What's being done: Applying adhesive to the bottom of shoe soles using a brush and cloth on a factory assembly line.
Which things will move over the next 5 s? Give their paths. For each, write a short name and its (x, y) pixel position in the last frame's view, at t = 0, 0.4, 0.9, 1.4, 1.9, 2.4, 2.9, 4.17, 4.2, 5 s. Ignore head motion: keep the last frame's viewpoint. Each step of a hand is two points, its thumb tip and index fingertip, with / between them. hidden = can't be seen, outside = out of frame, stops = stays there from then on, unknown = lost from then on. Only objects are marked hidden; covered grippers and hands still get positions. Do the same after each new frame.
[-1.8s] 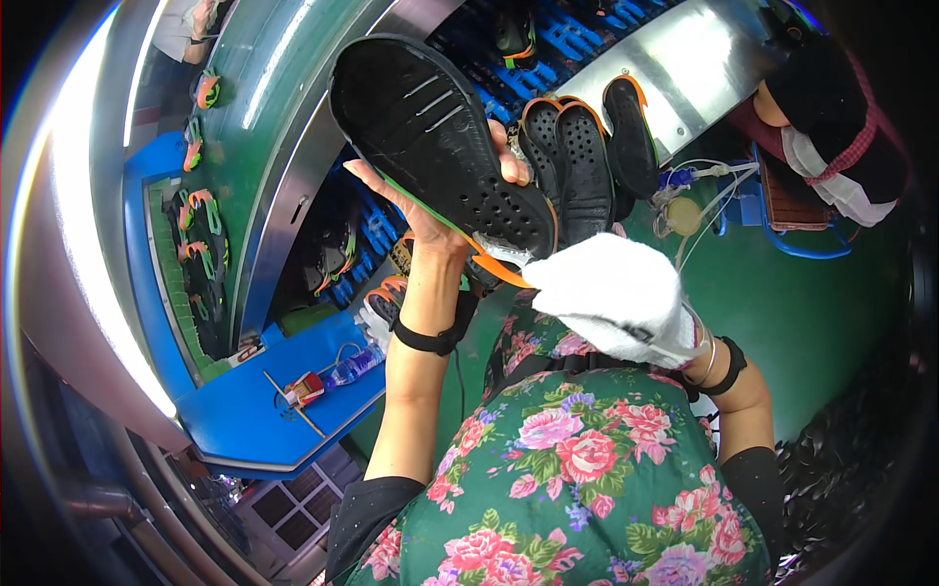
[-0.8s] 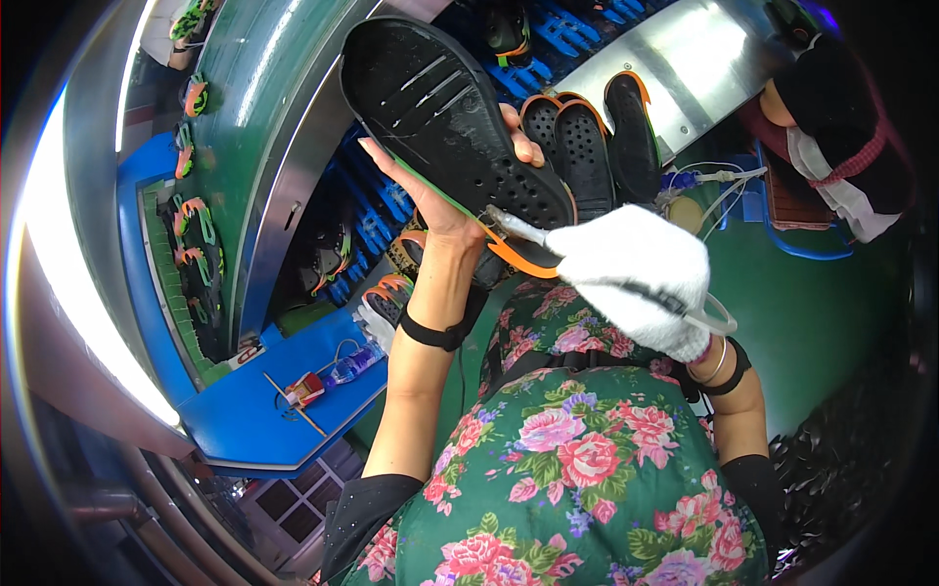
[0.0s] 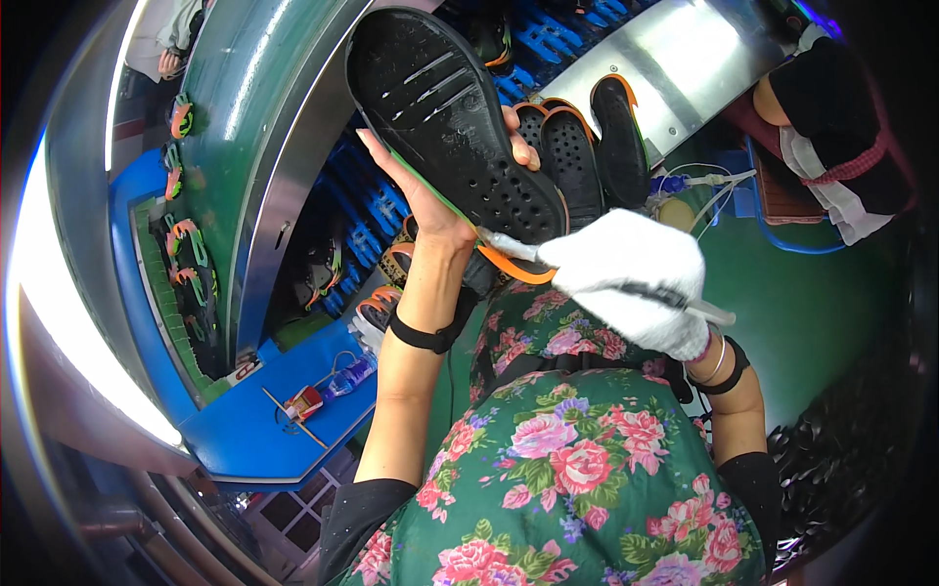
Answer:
black shoe sole with orange and green trim: (452, 136) (468, 134) (459, 137) (482, 134) (514, 154) (570, 196) (520, 187) (519, 209) (521, 210) (494, 187)
glue brush with feed tube: (552, 259) (564, 264) (564, 274) (557, 275) (570, 276) (556, 308) (566, 256) (529, 221) (518, 213) (517, 222)
left hand: (352, 136)/(483, 90) (371, 128)/(506, 93) (351, 143)/(497, 97) (375, 131)/(520, 96) (389, 119)/(543, 99) (505, 118)/(587, 156) (434, 139)/(544, 150) (469, 212)/(545, 191) (470, 215)/(545, 192) (454, 206)/(528, 174)
right hand: (580, 287)/(564, 272) (588, 289)/(583, 277) (587, 303)/(579, 295) (587, 313)/(573, 298) (597, 308)/(585, 298) (575, 344)/(556, 344) (582, 268)/(575, 256) (559, 267)/(522, 247) (556, 263)/(517, 243) (526, 275)/(503, 246)

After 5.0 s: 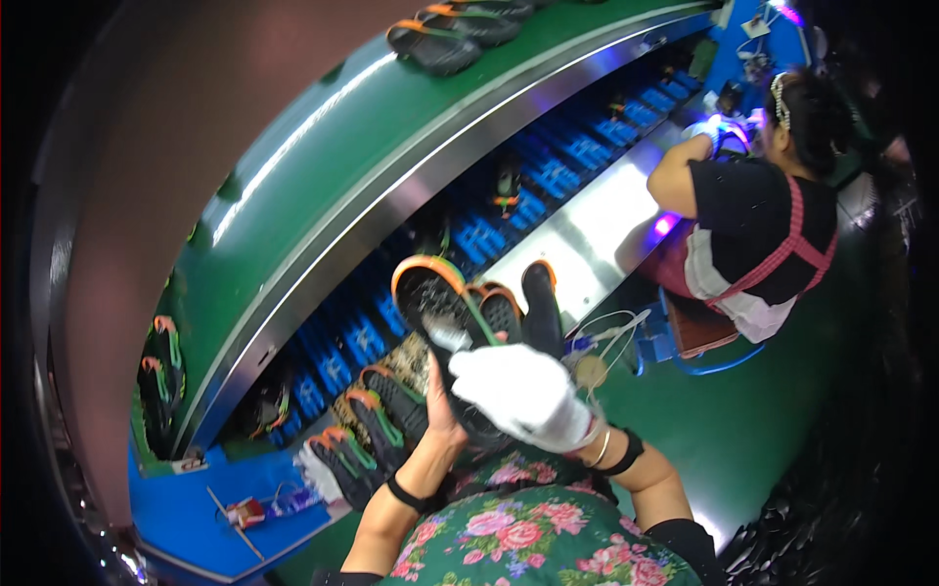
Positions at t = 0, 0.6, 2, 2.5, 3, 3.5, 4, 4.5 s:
black shoe sole with orange and green trim: (455, 340) (434, 318) (445, 335) (449, 341) (443, 338) (471, 401) (435, 340) (508, 347)
glue brush with feed tube: (477, 359) (482, 347) (474, 402) (457, 443) (476, 420) (509, 345) (482, 440) (556, 400)
left hand: (424, 351)/(480, 332) (398, 318)/(474, 288) (399, 309)/(480, 300) (413, 313)/(483, 310) (418, 315)/(480, 309) (451, 373)/(510, 374) (404, 328)/(458, 319) (482, 336)/(521, 340)
right hand: (481, 397)/(467, 374) (503, 385)/(485, 363) (492, 430)/(476, 419) (486, 459)/(469, 455) (490, 426)/(482, 423) (523, 375)/(497, 367) (495, 444)/(487, 436) (578, 405)/(565, 398)

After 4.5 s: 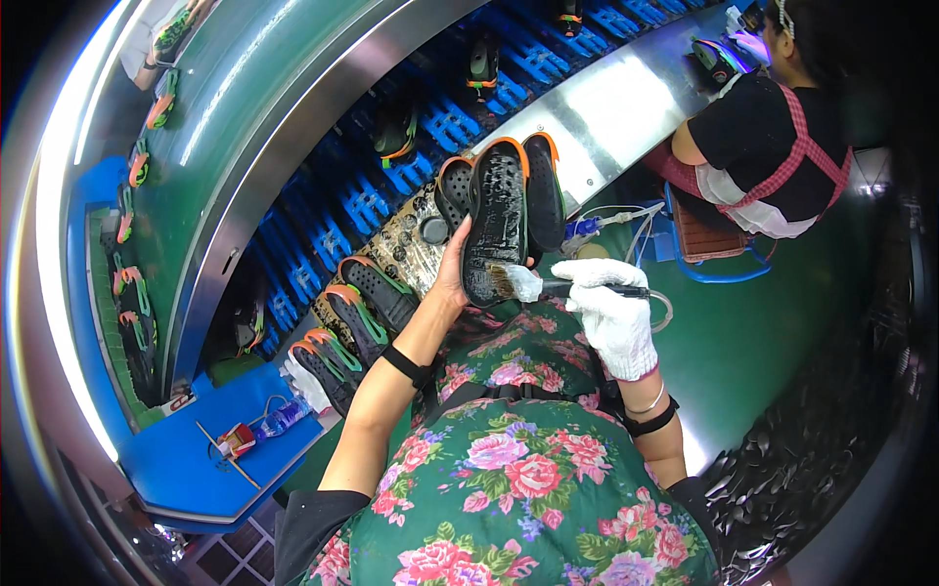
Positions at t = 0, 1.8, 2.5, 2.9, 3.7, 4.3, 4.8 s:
black shoe sole with orange and green trim: (496, 223) (502, 191) stops
black shoe sole with orange and green trim: hidden outside (373, 272) (438, 285) (429, 225) (435, 224) (422, 240)
glue brush with feed tube: (555, 289) (533, 229) (467, 232) (465, 233) (418, 251) (424, 242) (442, 254)
left hand: (465, 214)/(511, 219) outside (356, 184)/(370, 186) (380, 256)/(484, 247) (381, 259)/(465, 222) (386, 251)/(461, 213) (362, 256)/(449, 218)
right hand: (580, 295)/(565, 286) (556, 232)/(548, 217) (496, 237)/(477, 224) (492, 251)/(474, 231) (447, 285)/(412, 260) (466, 288)/(434, 261) (476, 305)/(451, 287)

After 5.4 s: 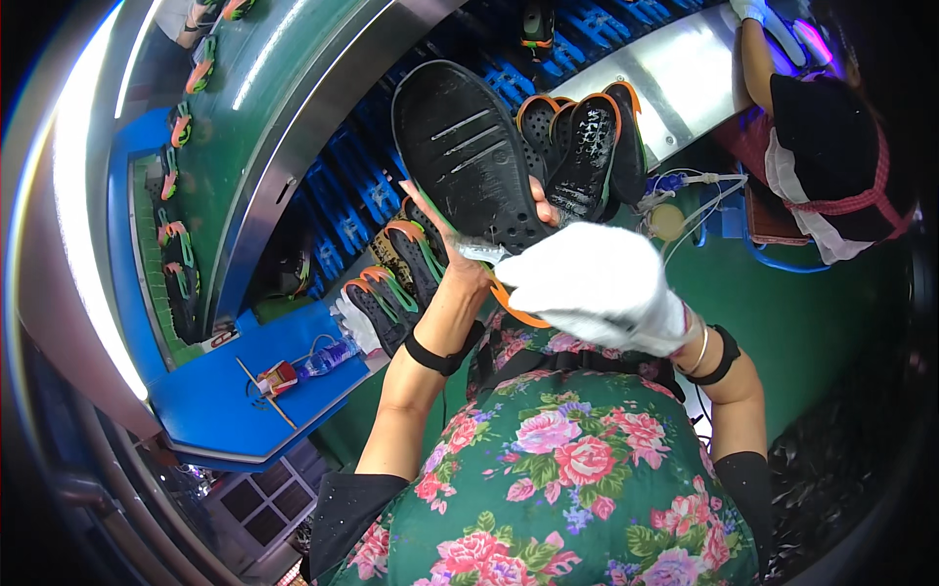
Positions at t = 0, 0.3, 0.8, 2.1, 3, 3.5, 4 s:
black shoe sole with orange and green trim: (477, 183) (463, 176) (446, 158) (432, 144) (489, 146) (543, 151) (556, 170)
glue brush with feed tube: (516, 264) (515, 270) (527, 263) (544, 259) (546, 270) (546, 253) (541, 263)
left hand: (399, 189)/(530, 184) (378, 189)/(506, 153) (356, 185)/(495, 147) (339, 189)/(479, 134) (371, 134)/(511, 78) (453, 106)/(559, 123) (518, 106)/(571, 147)
right hand: (543, 299)/(517, 280) (548, 306)/(522, 289) (547, 301)/(533, 297) (566, 293)/(548, 277) (570, 282)/(565, 271) (570, 296)/(550, 285) (572, 282)/(546, 280)

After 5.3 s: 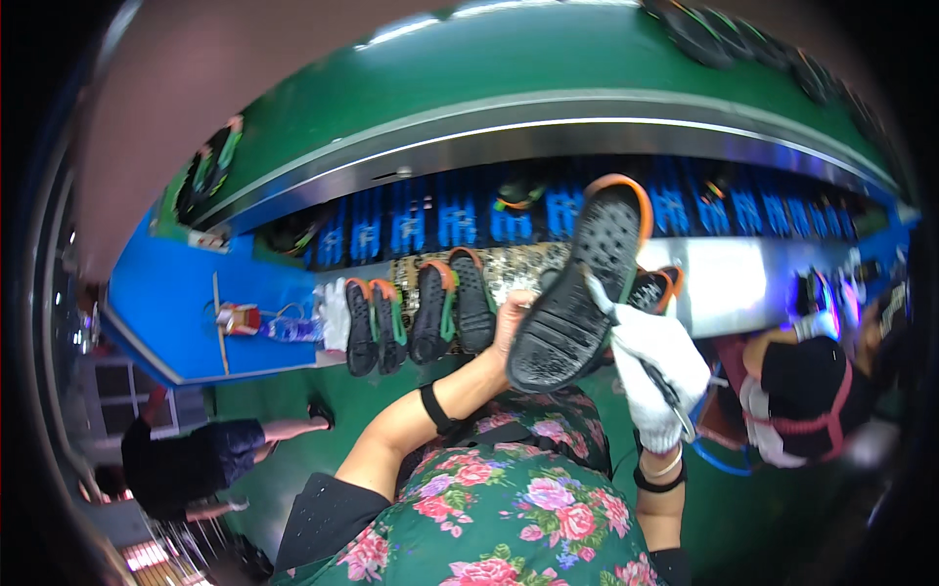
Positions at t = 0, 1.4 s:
black shoe sole with orange and green trim: (584, 286) (582, 259)
glue brush with feed tube: (616, 322) (584, 318)
left hand: (531, 291)/(590, 294) (543, 256)/(620, 264)
right hand: (621, 344)/(626, 332) (594, 353)/(595, 334)

